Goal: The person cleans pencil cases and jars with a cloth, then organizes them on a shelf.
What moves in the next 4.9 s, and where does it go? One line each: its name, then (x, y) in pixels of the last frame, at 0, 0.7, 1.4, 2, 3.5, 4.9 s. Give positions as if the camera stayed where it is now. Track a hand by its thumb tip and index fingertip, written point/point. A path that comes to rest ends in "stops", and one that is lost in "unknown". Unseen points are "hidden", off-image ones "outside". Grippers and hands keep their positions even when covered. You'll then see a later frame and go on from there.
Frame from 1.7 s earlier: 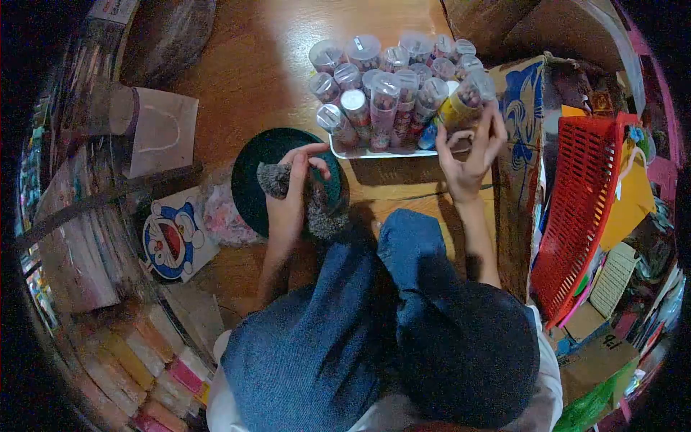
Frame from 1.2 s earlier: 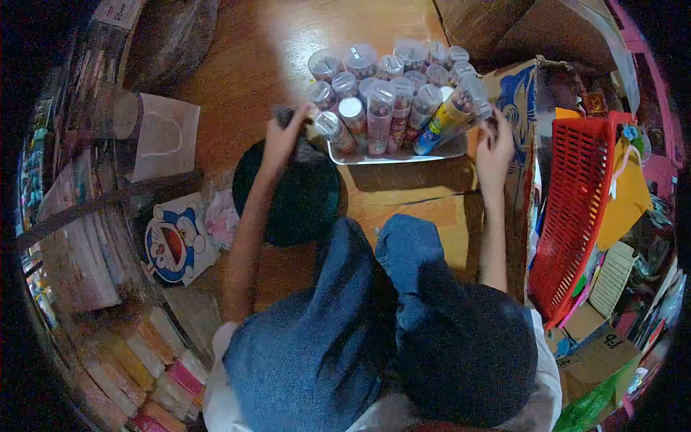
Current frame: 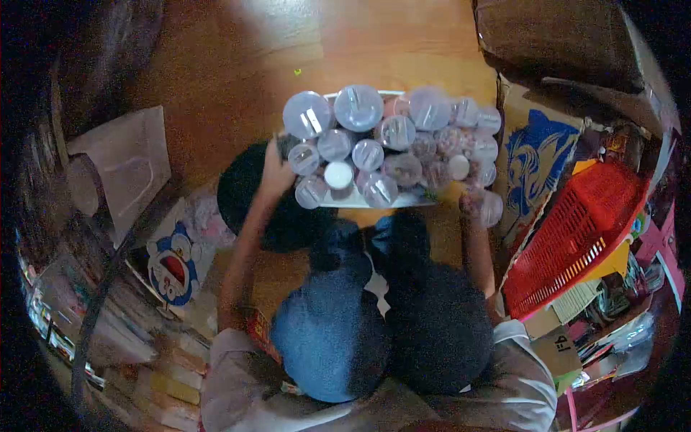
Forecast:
gray cleaning cloth: (285, 149) (231, 118) hidden hidden hidden hidden
yellow and blue pencil tube: (471, 199) (513, 262) hidden hidden hidden hidden
white basket of pencil tubes: (387, 151) (401, 176) hidden hidden hidden hidden
left hand: (310, 154)/(302, 131) (274, 145)/(275, 134) unknown

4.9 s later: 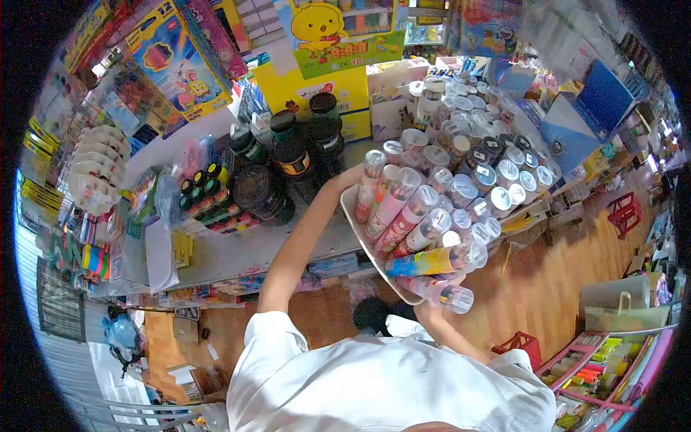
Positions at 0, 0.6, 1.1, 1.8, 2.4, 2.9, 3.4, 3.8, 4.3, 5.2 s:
gray cleaning cloth: hidden hidden (351, 247) (360, 245) (364, 244) (376, 256) (375, 254) (375, 256) (371, 260) (352, 302)
yellow and blue pencil tube: (434, 261) (429, 241) (432, 241) (406, 202) (402, 191) (400, 197) (397, 197) (399, 200) (395, 194) (395, 194)
white basket of pencil tubes: (416, 224) (411, 212) (412, 213) (405, 185) (403, 174) (397, 173) (398, 175) (398, 172) (395, 177) (395, 177)
left hand: (387, 161)/(389, 171) (359, 153)/(366, 157) (359, 237)/(351, 219) (367, 240)/(361, 230) (374, 240)/(366, 228) (393, 246)/(360, 211) (388, 248)/(371, 221) (389, 251)/(370, 225) (385, 249)/(360, 217) (276, 221)/(237, 213)
right hand: (444, 264)/(451, 248) (450, 258)/(460, 242) (462, 255)/(468, 239) (429, 235)/(440, 226) (426, 222)/(440, 211) (423, 219)/(444, 206) (423, 221)/(445, 207) (422, 219)/(453, 212) (427, 229)/(445, 217) (360, 308)/(367, 289)

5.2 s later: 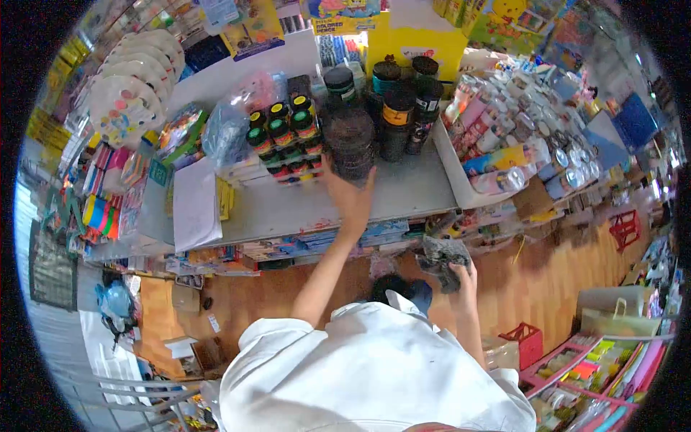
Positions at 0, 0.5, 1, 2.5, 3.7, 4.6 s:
gray cleaning cloth: (443, 260) (445, 267) (347, 188) (380, 193) (399, 218) (363, 203)
large black jar: (350, 144) (353, 160) (347, 187) (354, 197) (361, 218) (320, 239)
left hand: (376, 169)/(327, 154) (374, 171)/(321, 157) (368, 208)/(347, 183) (369, 211)/(343, 185) (350, 257)/(306, 205) (325, 275)/(293, 243)
right hand: (454, 266)/(456, 248) (456, 278)/(460, 252) (350, 206)/(338, 186) (385, 208)/(368, 173) (352, 249)/(372, 216) (351, 232)/(351, 218)

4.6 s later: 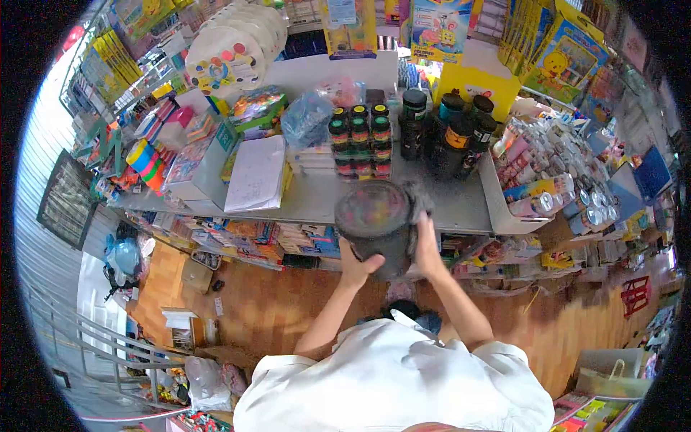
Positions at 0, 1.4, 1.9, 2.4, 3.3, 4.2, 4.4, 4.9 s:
gray cleaning cloth: (418, 205) (453, 272) (449, 278) (446, 279) (453, 283) (449, 275) (441, 278) (446, 249)
large black jar: (376, 227) (402, 182) (402, 182) (402, 182) (402, 182) (381, 186) (339, 184) (311, 168)
blue plastic bag: (308, 119) (309, 119) (273, 107) (258, 100) stops
left hand: (379, 253)/(351, 225) (316, 145)/(297, 119) (258, 127)/(267, 106) (244, 112)/(248, 92) (300, 128)/(300, 111) (395, 210)/(361, 178) (359, 203)/(321, 182) (334, 186)/(290, 173)
right hand: (404, 227)/(403, 218) (460, 257)/(452, 258) (455, 266)/(445, 266) (452, 268)/(443, 268) (460, 266)/(451, 268) (454, 269)/(451, 267) (448, 273)/(444, 272) (440, 257)/(445, 240)

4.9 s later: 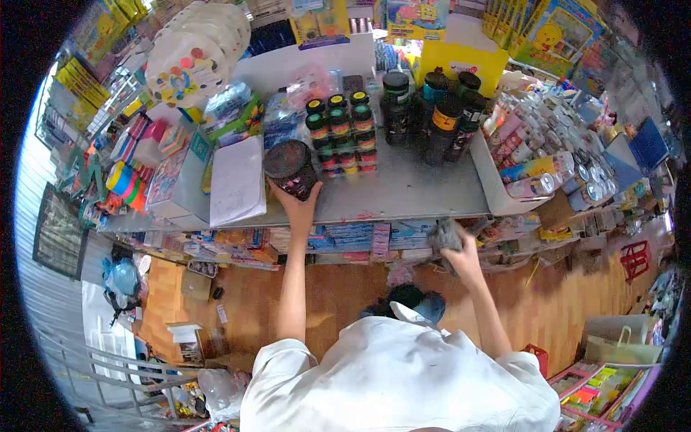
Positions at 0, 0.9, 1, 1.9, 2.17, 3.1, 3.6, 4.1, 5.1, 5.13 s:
gray cleaning cloth: (445, 240) (451, 118) (457, 121) (406, 235) (432, 206) (402, 244) (399, 260) (389, 277) (433, 271) (435, 271)
small black jar with orange label: (447, 113) (452, 122) (456, 125) (396, 208) (408, 228) (385, 262) (382, 260) (365, 241) (280, 149) (282, 148)
left hand: (319, 185)/(271, 176) (429, 221)/(427, 208) (424, 198)/(413, 182) (396, 228)/(399, 209) (408, 231)/(399, 212) (368, 238)/(380, 222) (375, 249)/(386, 231) (342, 239)/(373, 225) (274, 117)/(263, 133) (276, 117)/(265, 132)
right hand: (440, 249)/(443, 231) (442, 124)/(462, 97) (446, 125)/(467, 98) (393, 258)/(419, 202) (417, 216)/(416, 197) (385, 255)/(372, 235) (392, 265)/(385, 234) (379, 289)/(383, 241) (445, 262)/(441, 256) (446, 263)/(441, 258)

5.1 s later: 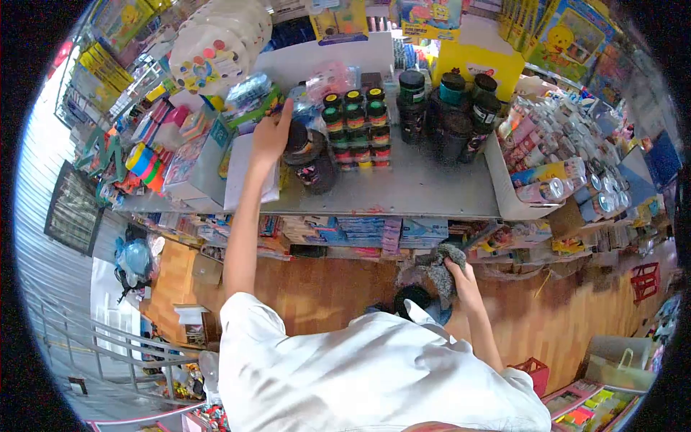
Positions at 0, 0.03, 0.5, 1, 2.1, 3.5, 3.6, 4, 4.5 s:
gray cleaning cloth: (437, 269) (439, 269) (452, 271) (461, 269) (444, 165) (455, 192) (467, 179) (441, 221) (469, 205)
tall black jar: (451, 136) (451, 136) (451, 136) (451, 136) (432, 177) (434, 169) (436, 179) (397, 175) (444, 176)
left hand: (291, 108)/(280, 123) (293, 108)/(282, 122) (297, 107)/(281, 107) (348, 136)/(316, 116) (441, 196)/(434, 174) (425, 184)/(412, 165) (438, 197)/(427, 172) (395, 190)/(386, 171) (442, 203)/(424, 169)
right hand: (449, 261)/(446, 255) (450, 262)/(447, 257) (466, 263)/(460, 259) (473, 259)/(465, 256) (452, 169)/(451, 137) (446, 196)/(462, 165) (458, 182)/(472, 148) (421, 231)/(429, 202) (446, 204)/(468, 168)

